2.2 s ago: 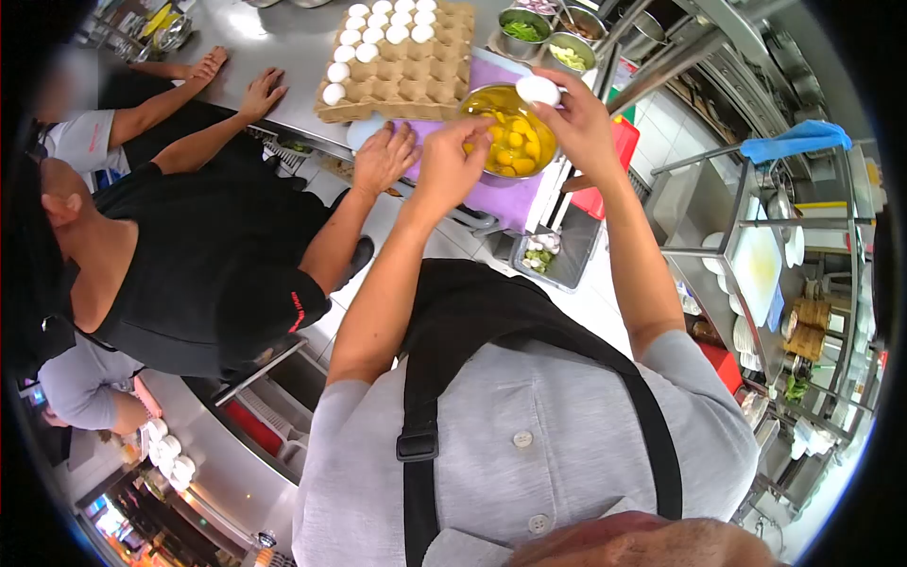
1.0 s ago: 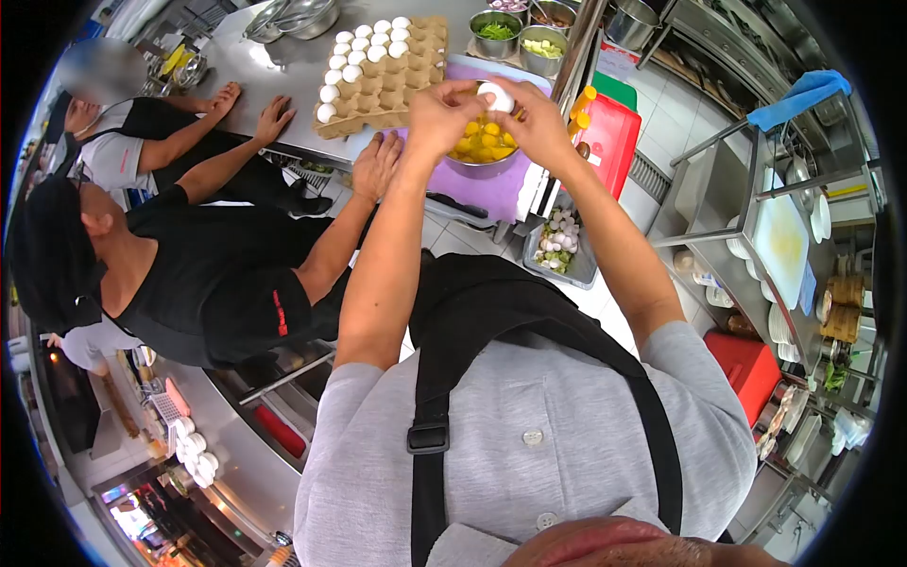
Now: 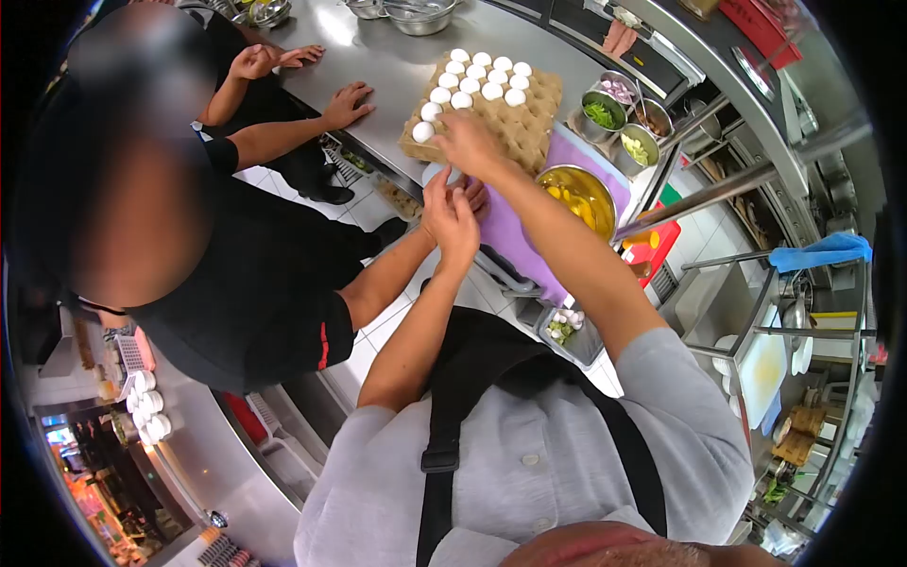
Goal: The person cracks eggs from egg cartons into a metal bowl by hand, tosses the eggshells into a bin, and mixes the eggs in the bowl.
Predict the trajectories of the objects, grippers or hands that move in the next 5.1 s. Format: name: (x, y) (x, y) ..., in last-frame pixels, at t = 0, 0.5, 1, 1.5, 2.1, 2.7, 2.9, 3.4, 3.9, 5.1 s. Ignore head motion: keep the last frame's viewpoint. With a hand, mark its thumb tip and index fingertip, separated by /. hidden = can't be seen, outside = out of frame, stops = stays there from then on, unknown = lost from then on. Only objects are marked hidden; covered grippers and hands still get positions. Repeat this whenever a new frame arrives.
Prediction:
white egg: (422, 132) (456, 106) (609, 239) (592, 209) (592, 211) (633, 207) (682, 276) hidden hidden hidden
white egg: (514, 98) (514, 98) (514, 98) (514, 98) (514, 98) (514, 98) (514, 98) (514, 98) (511, 96) (599, 219)
metal fork: hidden hidden hidden hidden hidden (608, 202) (589, 214) hidden hidden hidden
left hand: (457, 190)/(449, 169) (464, 205)/(464, 186) (580, 214)/(576, 201) (601, 210)/(586, 202) (601, 208)/(587, 204) (605, 206)/(605, 191) (575, 216)/(581, 205) (582, 263)/(587, 236) (570, 281)/(579, 242) (595, 211)/(588, 203)
right hand: (437, 138)/(442, 120) (455, 115)/(455, 94) (605, 253)/(609, 222) (592, 231)/(601, 196) (599, 231)/(601, 199) (626, 224)/(642, 197) (677, 288)/(697, 267) (604, 216)/(606, 198) (510, 102)/(514, 84) (602, 241)/(614, 214)

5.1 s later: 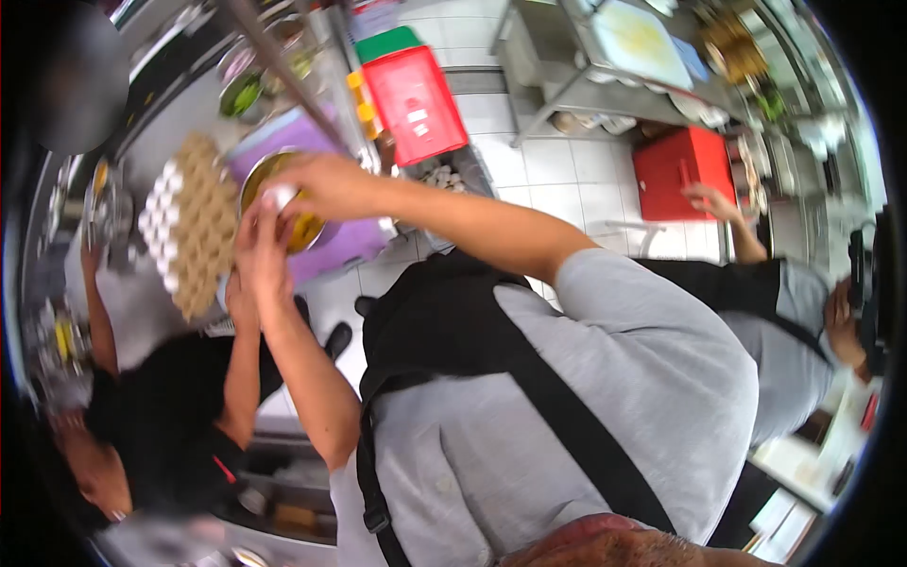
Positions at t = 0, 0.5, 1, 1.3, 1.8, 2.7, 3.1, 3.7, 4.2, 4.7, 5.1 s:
white egg: (281, 196) (288, 208) (279, 199) (392, 161) hidden hidden hidden hidden hidden hidden hidden
white egg: (170, 249) (170, 249) (170, 249) (170, 249) (170, 249) (170, 249) (170, 249) (170, 249) (149, 253) (294, 176) (272, 190)
metal fork: hidden hidden hidden (280, 199) (288, 200) (274, 210) (268, 215) hidden hidden (259, 189) hidden
left hand: (265, 202)/(268, 194) (276, 201)/(272, 204) (275, 203)/(260, 196) (277, 216)/(277, 211) (293, 212)/(284, 208) (295, 213)/(283, 207) (282, 219)/(274, 210) (282, 250)/(270, 239) (302, 245)/(291, 235) (252, 208)/(248, 201) (270, 184)/(270, 188)
right hand: (288, 216)/(267, 190) (300, 219)/(279, 201) (292, 214)/(268, 189) (398, 182)/(390, 137) (549, 315)/(553, 308) (513, 383)/(514, 378) (571, 315)/(575, 308) (169, 256)/(157, 249) (153, 261)/(142, 252) (309, 191)/(284, 167) (282, 206)/(254, 181)

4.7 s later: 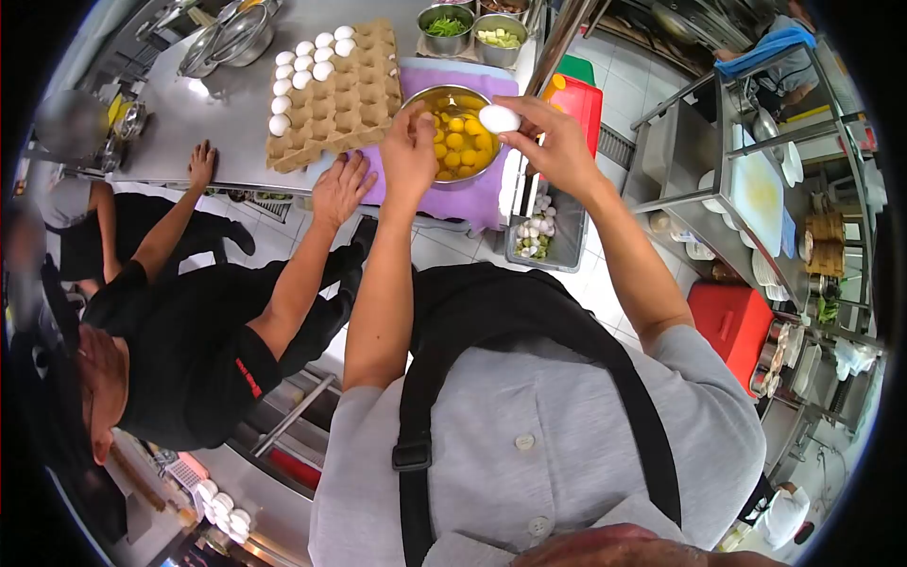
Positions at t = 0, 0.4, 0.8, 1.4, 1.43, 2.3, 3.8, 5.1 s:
white egg: (499, 119) (462, 115) (457, 119) (447, 121) (446, 120) (580, 188) hidden hidden
white egg: (279, 125) (279, 125) (279, 125) (279, 125) (279, 125) (279, 125) (454, 83) (465, 118)
metal fork: (445, 105) hidden hidden hidden hidden (446, 123) hidden hidden
left hand: (430, 116)/(425, 107) (464, 108)/(454, 112) (462, 110)/(450, 117) (457, 112)/(439, 118) (456, 113)/(438, 118) (451, 137)/(445, 130) (434, 129)/(430, 125) (468, 108)/(458, 113)
right hand: (504, 140)/(496, 106) (467, 134)/(458, 96) (468, 140)/(454, 103) (468, 130)/(447, 102) (469, 130)/(446, 103) (596, 201)/(601, 170) (451, 99)/(444, 69) (474, 140)/(458, 102)

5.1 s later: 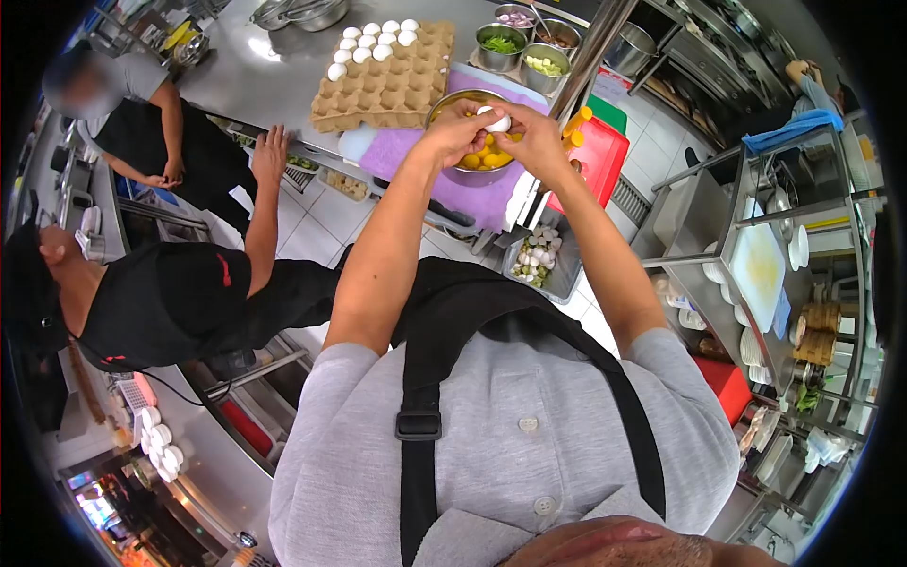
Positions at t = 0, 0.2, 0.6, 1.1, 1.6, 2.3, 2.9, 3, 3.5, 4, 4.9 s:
white egg: (495, 119) (491, 120) (498, 102) (582, 209) hidden hidden hidden hidden hidden hidden hidden
white egg: (337, 71) (337, 71) (337, 71) (337, 71) (337, 71) (326, 55) (524, 146) (527, 146) (514, 116) (489, 116) (509, 94)
left hand: (499, 110)/(490, 114) (496, 110)/(485, 114) (493, 100)/(482, 95) (477, 134)/(477, 127) (487, 153)/(477, 143) (481, 144)/(478, 130) (474, 133)/(478, 129) (474, 134)/(476, 130) (499, 103)/(497, 114) (497, 112)/(474, 113) (474, 87)/(473, 90)
right hand: (497, 136)/(492, 101) (499, 134)/(488, 101) (494, 120)/(494, 86) (594, 221)/(610, 200) (343, 72)/(339, 53) (320, 61)/(315, 45) (526, 157)/(522, 129) (528, 158)/(525, 130) (515, 131)/(517, 98) (490, 133)/(489, 96) (503, 111)/(510, 80)

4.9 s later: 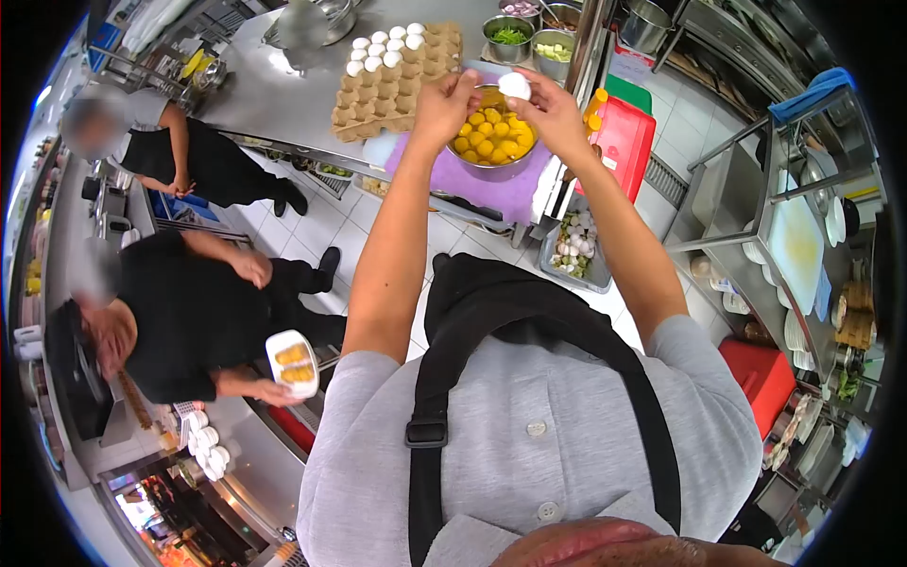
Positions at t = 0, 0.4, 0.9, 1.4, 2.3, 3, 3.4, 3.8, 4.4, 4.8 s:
white egg: (514, 86) (613, 198) hidden hidden hidden hidden hidden hidden hidden hidden
white egg: (391, 60) (391, 60) (389, 59) (399, 56) (469, 51) (520, 111) (505, 112) (607, 146) hidden hidden
left hand: (478, 83)/(479, 86) (490, 121)/(486, 116) (495, 137)/(487, 132) (492, 136)/(500, 131) (484, 124)/(489, 113) (509, 102)/(510, 100) (505, 109)/(494, 106) (488, 98)/(488, 90) (470, 103)/(476, 91) (472, 104)/(477, 91)
right hand: (509, 104)/(513, 72) (623, 213)/(633, 192) (389, 73)/(380, 55) (383, 58)/(377, 46) (450, 57)/(450, 33) (509, 121)/(511, 88) (509, 130)/(503, 94) (586, 147)/(607, 121) (508, 150)/(509, 151) (500, 129)/(501, 127)

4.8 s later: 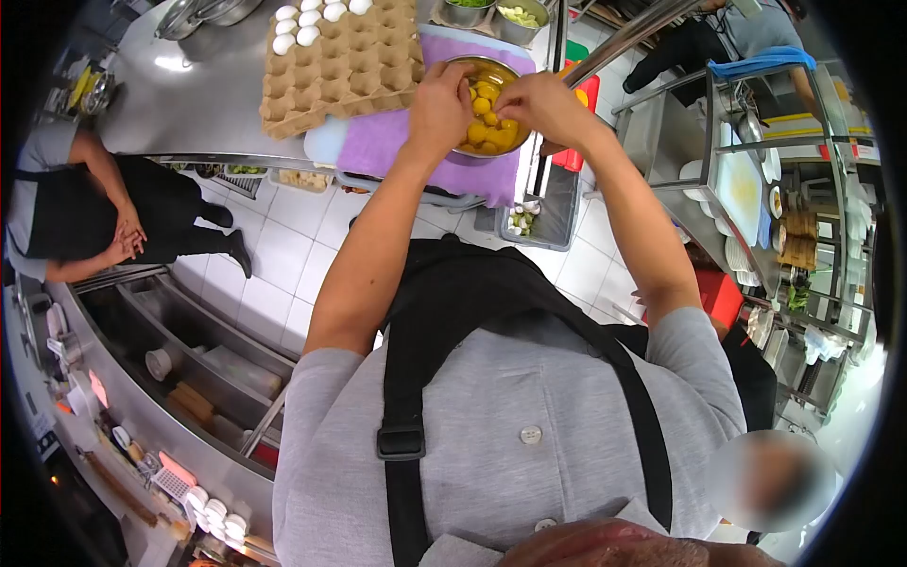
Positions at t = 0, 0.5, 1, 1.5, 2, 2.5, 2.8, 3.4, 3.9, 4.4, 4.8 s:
white egg: (360, 6) (360, 6) (360, 6) (357, 2) outside (545, 58) (544, 109) (500, 92) (518, 78) (593, 179) hidden
left hand: (466, 82)/(472, 67) (475, 94)/(478, 76) (480, 96)/(479, 83) outside outside (498, 73)/(504, 65) (487, 92)/(487, 83) (506, 88)/(487, 84) (512, 77)/(496, 66) (478, 102)/(487, 93) (486, 113)/(482, 95)
right hand: (505, 113)/(503, 110) (610, 180)/(609, 166) (609, 138)/(600, 134) (360, 13)/(353, 2) (357, 0)/outside (536, 66)/(545, 37) (541, 123)/(545, 93) (501, 109)/(503, 71) (514, 95)/(522, 58) (605, 189)/(623, 171) (381, 19)/outside

